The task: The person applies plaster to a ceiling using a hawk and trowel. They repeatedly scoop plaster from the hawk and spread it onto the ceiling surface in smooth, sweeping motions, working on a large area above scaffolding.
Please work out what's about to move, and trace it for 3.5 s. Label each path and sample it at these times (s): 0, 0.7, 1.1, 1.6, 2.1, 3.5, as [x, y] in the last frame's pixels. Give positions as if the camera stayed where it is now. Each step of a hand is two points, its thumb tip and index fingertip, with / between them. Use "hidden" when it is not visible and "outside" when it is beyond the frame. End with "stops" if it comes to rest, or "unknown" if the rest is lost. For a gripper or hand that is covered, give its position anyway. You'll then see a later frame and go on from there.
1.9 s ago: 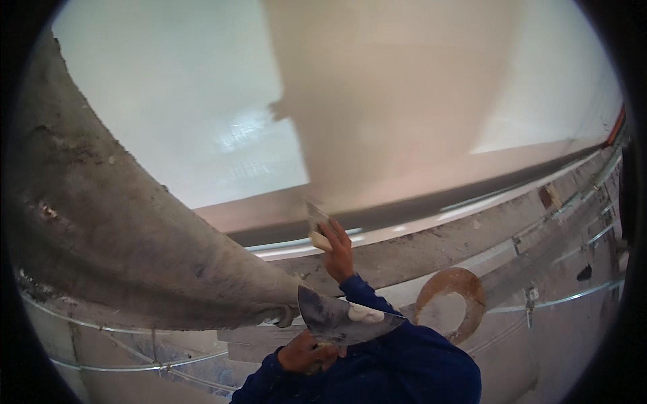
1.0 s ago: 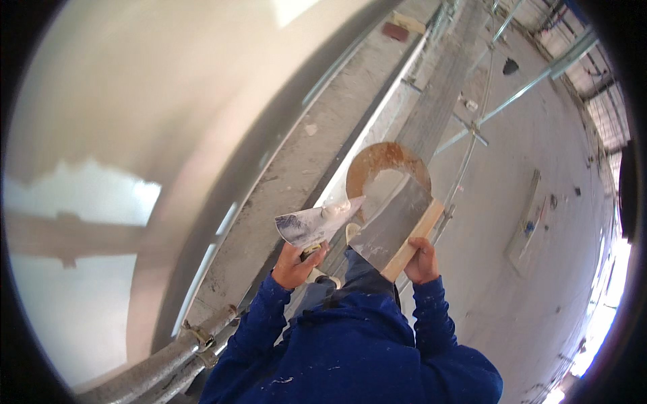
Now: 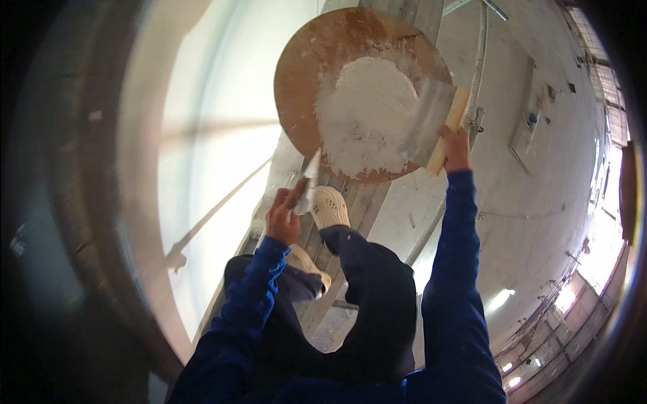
rectangular steel trowel with wooden grip: [437, 125] [371, 117] [359, 184] [392, 182] [366, 198] [349, 112]
wide putty knife with yellow-black handle: [307, 186] [271, 130] [275, 131] [322, 155] [310, 160] [256, 141]
left hand: [295, 208]/[302, 180] [285, 148]/[285, 145] [284, 149]/[288, 147] [310, 165]/[316, 182] [304, 172]/[304, 196] [250, 159]/[264, 161]
right hand: [442, 129]/[444, 124] [374, 130]/[363, 108] [379, 191]/[368, 176] [389, 190]/[397, 180] [380, 217]/[371, 204] [368, 131]/[358, 108]

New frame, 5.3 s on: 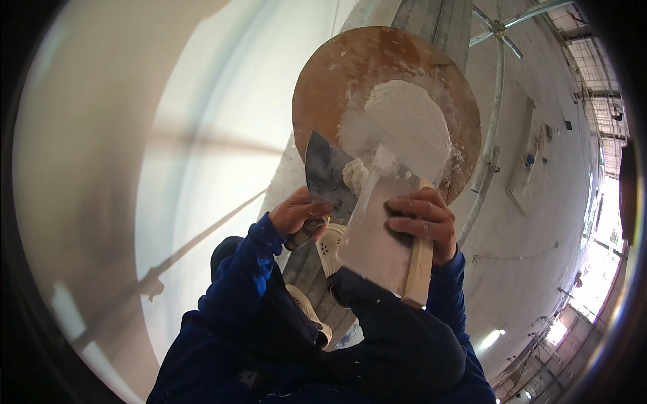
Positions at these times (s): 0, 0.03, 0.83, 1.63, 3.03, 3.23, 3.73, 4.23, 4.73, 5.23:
rectangular steel trowel with wooden grip: [389, 234] [390, 222] [419, 164] [452, 197] [408, 211] [379, 223] [517, 227] hidden hidden hidden
wide putty knife with yellow-black handle: [328, 184] [328, 184] [311, 165] [326, 175] [329, 177] [353, 196] [351, 183] hidden hidden hidden
left hand: [332, 203]/[329, 212] [332, 205]/[329, 212] [303, 186]/[311, 188] [316, 195]/[321, 200] [330, 206]/[338, 184] [334, 211]/[358, 184] [324, 228]/[355, 192] unknown
right hand: [398, 239]/[393, 223] [399, 234]/[394, 217] [427, 181]/[415, 158] [442, 229]/[452, 206] [427, 222]/[416, 210] [400, 226]/[383, 213] [545, 254]/[520, 232] unknown

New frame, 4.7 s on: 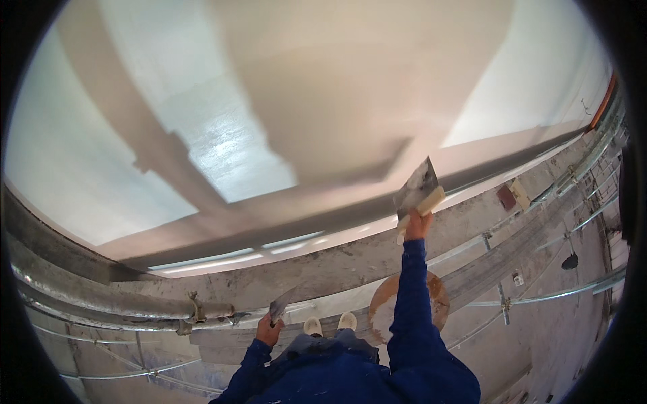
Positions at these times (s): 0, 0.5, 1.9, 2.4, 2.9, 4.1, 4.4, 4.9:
rectangular steel trowel with wooden grip: [419, 192] [411, 167] [346, 303] [325, 275] [432, 175] [211, 241] [294, 257] [270, 331]
wide putty knife with yellow-black handle: [280, 305] [261, 321] [264, 303] [278, 282] [246, 286] [210, 312] [224, 306] [245, 292]
left hand: [283, 322]/[280, 317] [260, 336]/[258, 328] [250, 317]/[259, 317] [272, 302]/[286, 301] [240, 303]/[248, 294] [203, 329]/[217, 329] [218, 323]/[229, 326] [245, 314]/[259, 313]
right hand: [410, 210]/[417, 203] [396, 185]/[411, 173] [333, 321]/[332, 300] [339, 291]/[323, 275] [425, 197]/[433, 180] [225, 261]/[225, 241] [299, 290]/[304, 270] [290, 362]/[265, 348]

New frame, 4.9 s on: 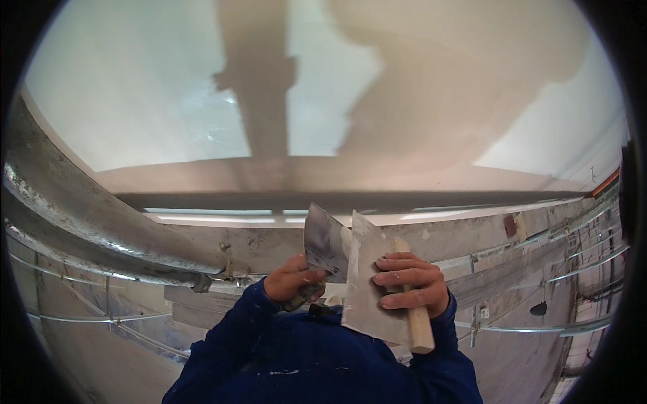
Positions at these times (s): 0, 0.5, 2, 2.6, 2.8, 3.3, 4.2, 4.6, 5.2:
rectangular steel trowel with wooden grip: [384, 285] [430, 229] [288, 216] [376, 312] [401, 283] [439, 215] [328, 154] [251, 182] [439, 273]
wide putty knife with yellow-black handle: [326, 248] [354, 239] [259, 278] [317, 275] [335, 271] [313, 257] [264, 272] [253, 274] [312, 257]
left hand: [323, 273]/[333, 273] [347, 259]/[356, 251] [249, 297]/[260, 296] [311, 296]/[320, 297] [327, 294]/[339, 289] [307, 278]/[313, 257] [254, 286]/[265, 283] [245, 294]/[256, 291] [303, 274]/[312, 277]
right hand: [392, 319]/[386, 301] [438, 239]/[434, 222] [282, 241]/[286, 229] [374, 339]/[376, 320] [398, 303]/[398, 284] [440, 226]/[447, 216] [311, 171]/[336, 153] [250, 209]/[259, 187] [425, 306]/[451, 276]

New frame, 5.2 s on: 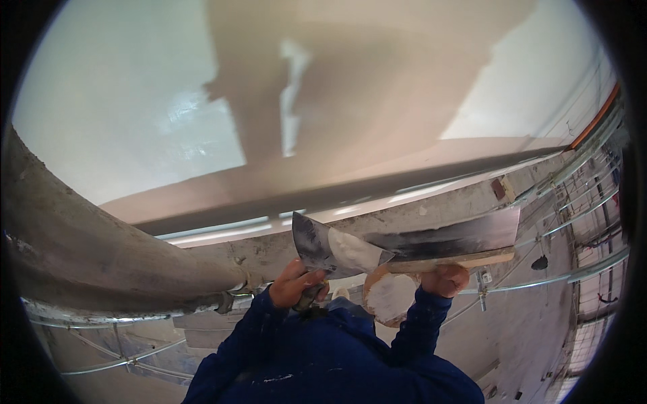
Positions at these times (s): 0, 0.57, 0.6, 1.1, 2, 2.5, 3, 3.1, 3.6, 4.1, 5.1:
rectangular steel trowel with wooden grip: [450, 242] [445, 220] [448, 221] [427, 233] [433, 158] [364, 172] [281, 193] [306, 213] [422, 269] [410, 251] [360, 177]
wide putty knife with yellow-black handle: [328, 252] [375, 212] [377, 212] [400, 228] [294, 272] [284, 269] [266, 276] [268, 277] [333, 268] [368, 237] [291, 248]
left hand: [323, 272]/[332, 273] [375, 242]/[379, 229] [377, 238]/[384, 221] [383, 233]/[404, 216] [301, 282]/[296, 269] [285, 280]/[287, 272] [273, 291]/[274, 292] [278, 291]/[282, 296] [321, 279]/[325, 290] [356, 251]/[364, 256] [283, 262]/[293, 271]
right hand: [444, 276]/[462, 242] [458, 234]/[452, 215] [460, 231]/[451, 215] [442, 236]/[427, 229] [419, 171]/[427, 165] [349, 185]/[368, 171] [268, 217]/[279, 204] [291, 233]/[298, 222] [398, 286]/[411, 263] [396, 258]/[393, 239] [346, 191]/[364, 176]

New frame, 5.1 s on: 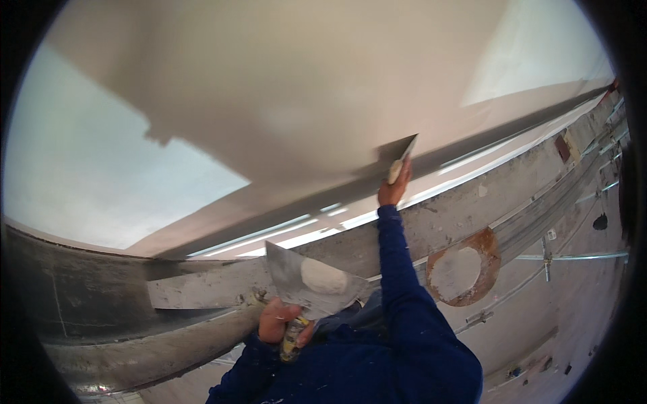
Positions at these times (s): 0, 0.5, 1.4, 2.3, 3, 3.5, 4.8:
rectangular steel trowel with wooden grip: [402, 159] [281, 203] [501, 290] [494, 111] [301, 182] [413, 256] [468, 249]
wide putty knife with yellow-black handle: [308, 285] [301, 311] [367, 293] [312, 293] [278, 340] [303, 323] [433, 270]
left hand: [296, 306]/[314, 308] [284, 332]/[306, 329] [350, 317]/[368, 316] [305, 321]/[314, 291] [267, 360]/[282, 338] [290, 344]/[303, 346] [417, 278]/[440, 251]
right hand: [389, 178]/[407, 157] [281, 223]/[290, 201] [466, 312]/[475, 284] [481, 134]/[496, 116] [298, 203]/[310, 180] [402, 292]/[414, 272] [492, 261]/[471, 237]

